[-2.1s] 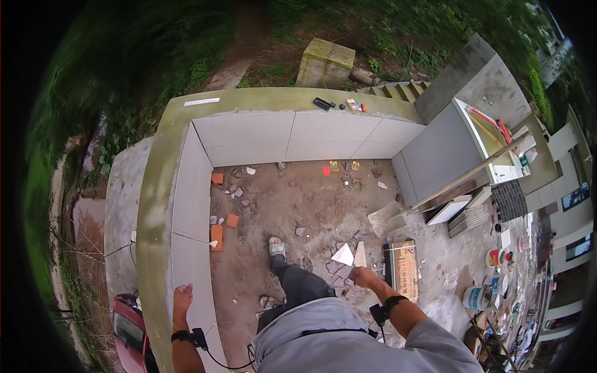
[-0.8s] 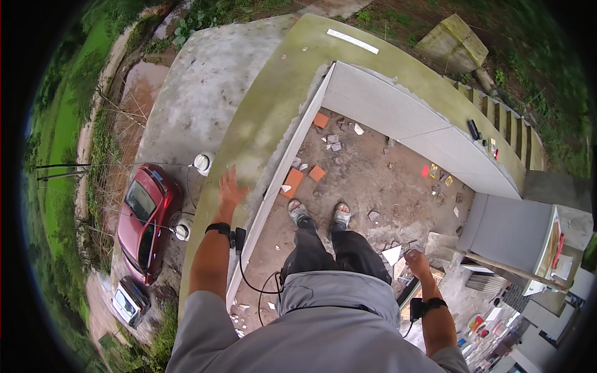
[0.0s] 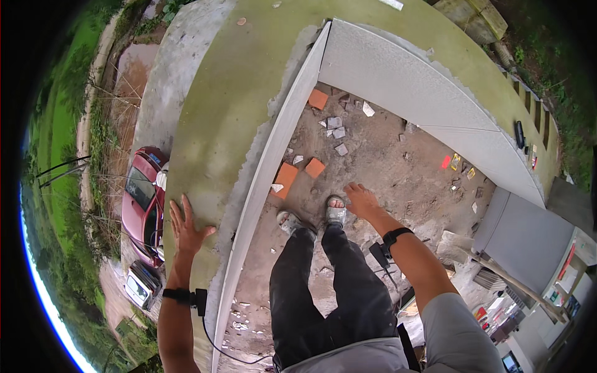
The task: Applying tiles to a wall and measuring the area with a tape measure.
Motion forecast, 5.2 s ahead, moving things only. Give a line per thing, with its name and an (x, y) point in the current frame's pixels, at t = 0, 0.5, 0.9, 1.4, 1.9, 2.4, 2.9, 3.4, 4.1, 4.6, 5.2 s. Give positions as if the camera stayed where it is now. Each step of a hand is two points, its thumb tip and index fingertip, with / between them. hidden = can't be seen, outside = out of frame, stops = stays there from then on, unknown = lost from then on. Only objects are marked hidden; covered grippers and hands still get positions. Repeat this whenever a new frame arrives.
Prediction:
orange brick piece: (314, 168) (309, 164) (334, 193) (388, 333) (298, 372) outside outside outside (427, 367) (475, 347) (519, 319)
left hand: (214, 231)/(182, 196) (156, 240)/(154, 239) (205, 239)/(170, 203) (301, 218)/(300, 173) (379, 282)/(394, 256) (430, 348)/(438, 337) (434, 329)/(436, 322) (453, 327)/(451, 327) (489, 311)/(489, 310) (508, 320)/(508, 318) (520, 319)/(520, 312)
right hand: (349, 208)/(348, 193) (310, 172)/(304, 163) (334, 204)/(341, 187) (380, 335)/(396, 325) (296, 371)/(297, 367) outside outside outside (430, 366)/(422, 366) (475, 348)/(471, 348) (518, 321)/(519, 319)

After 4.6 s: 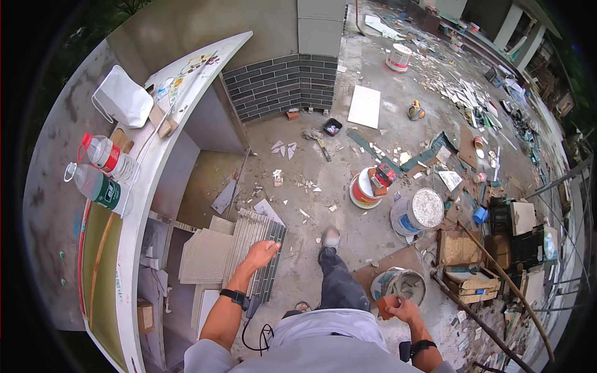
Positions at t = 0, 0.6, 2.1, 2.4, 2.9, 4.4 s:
orange brick piece: (387, 306) (306, 109) (227, 129) (222, 142) (215, 144) (215, 142)
left hand: (278, 249)/(273, 252) (300, 124)/(291, 134) (232, 136)/(226, 136) (224, 146)/(218, 147) (213, 147)/(212, 153) (224, 144)/(217, 146)
right hand: (387, 311)/(399, 298) (308, 132)/(312, 114) (268, 123)/(262, 123) (271, 120)/(264, 120) (268, 116)/(260, 115) (266, 118)/(259, 118)

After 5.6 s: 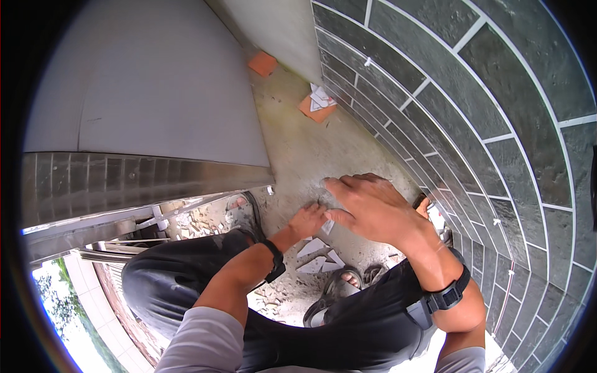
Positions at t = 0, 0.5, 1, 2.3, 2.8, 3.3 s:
white triangular tile shard: (327, 226) (277, 92) (266, 54) stops
white tile shard: (312, 247) (312, 247) (312, 247) (309, 246) (299, 139) (245, 51)
left hand: (320, 219)/(325, 214) (272, 88)/(274, 84) (266, 71)/(263, 61) (317, 247)/(323, 240) (285, 143)/(295, 130) (262, 64)/(267, 57)
right hand: (335, 213)/(337, 189) (336, 234)/(337, 204) (336, 241)/(334, 199) (337, 225)/(341, 204) (348, 225)/(352, 194) (341, 249)/(335, 207)

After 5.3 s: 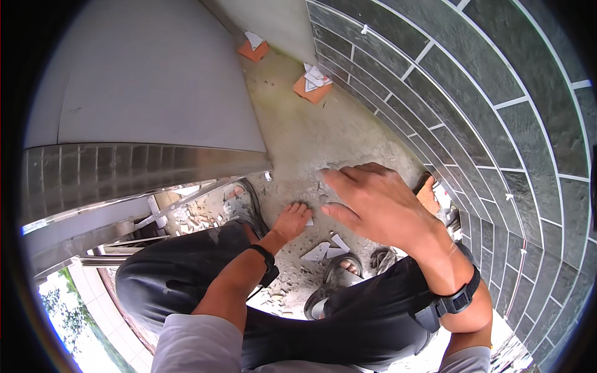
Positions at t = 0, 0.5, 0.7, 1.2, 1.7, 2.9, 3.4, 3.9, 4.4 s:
white tile shard: (307, 220) (276, 71) (257, 53) (254, 36) stops
narrow white tile sliver: (340, 242) (340, 242) (340, 242) hidden hidden (343, 235) (273, 66) (233, 37) (247, 37)
left hand: (303, 223)/(309, 212) (281, 83)/(267, 70) (261, 60)/(248, 54) (254, 40)/(244, 43) (252, 52)/(247, 53) (343, 241)/(345, 237) (265, 71)/(262, 74) (240, 40)/(235, 44) (248, 43)/(250, 41)
right hand: (334, 205)/(340, 184) (349, 208)/(350, 174) (344, 221)/(343, 182) (332, 219)/(327, 172) (334, 211)/(333, 171) (364, 192)/(369, 167) (342, 202)/(343, 167) (330, 223)/(329, 174) (331, 211)/(329, 160)

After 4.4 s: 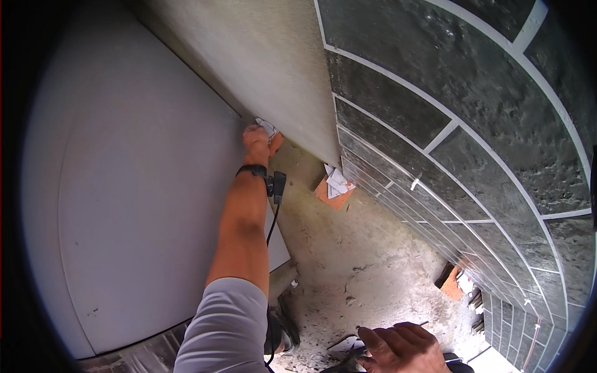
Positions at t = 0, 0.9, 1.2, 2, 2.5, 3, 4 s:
narrow white tile sliver: (258, 124) (261, 121) (260, 121) (278, 151) (372, 285) hidden hidden
left hand: (259, 127)/(261, 126) (276, 130)/(266, 127) (275, 128)/(265, 125) (289, 151)/(279, 147) (365, 264)/(359, 262) (351, 336)/(359, 330) (354, 336)/(355, 329)
right hand: (370, 362)/(371, 330) (367, 362)/(366, 332) (365, 362)/(363, 332) (369, 361)/(373, 339) (382, 355)/(393, 347) (397, 343)/(405, 332) (404, 340)/(411, 327)

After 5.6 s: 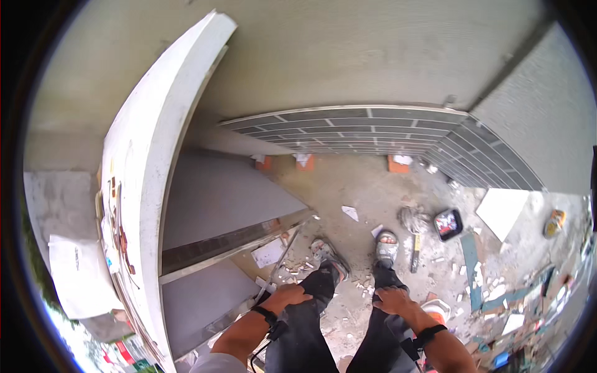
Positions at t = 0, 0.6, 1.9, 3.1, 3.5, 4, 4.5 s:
white measuring tape strip: (118, 252) (118, 252) outside (341, 357) outside (410, 330) (353, 207)
left hand: (316, 291)/(305, 291) (312, 329)/(316, 319) outside (321, 367)/(323, 358) outside/(361, 368) (383, 338)/(376, 336) (331, 203)/(334, 203)
right hand: (372, 301)/(377, 293) (370, 352)/(371, 343) (346, 347)/(351, 337) (326, 358)/(329, 352) outside outside (411, 234)/(411, 220)

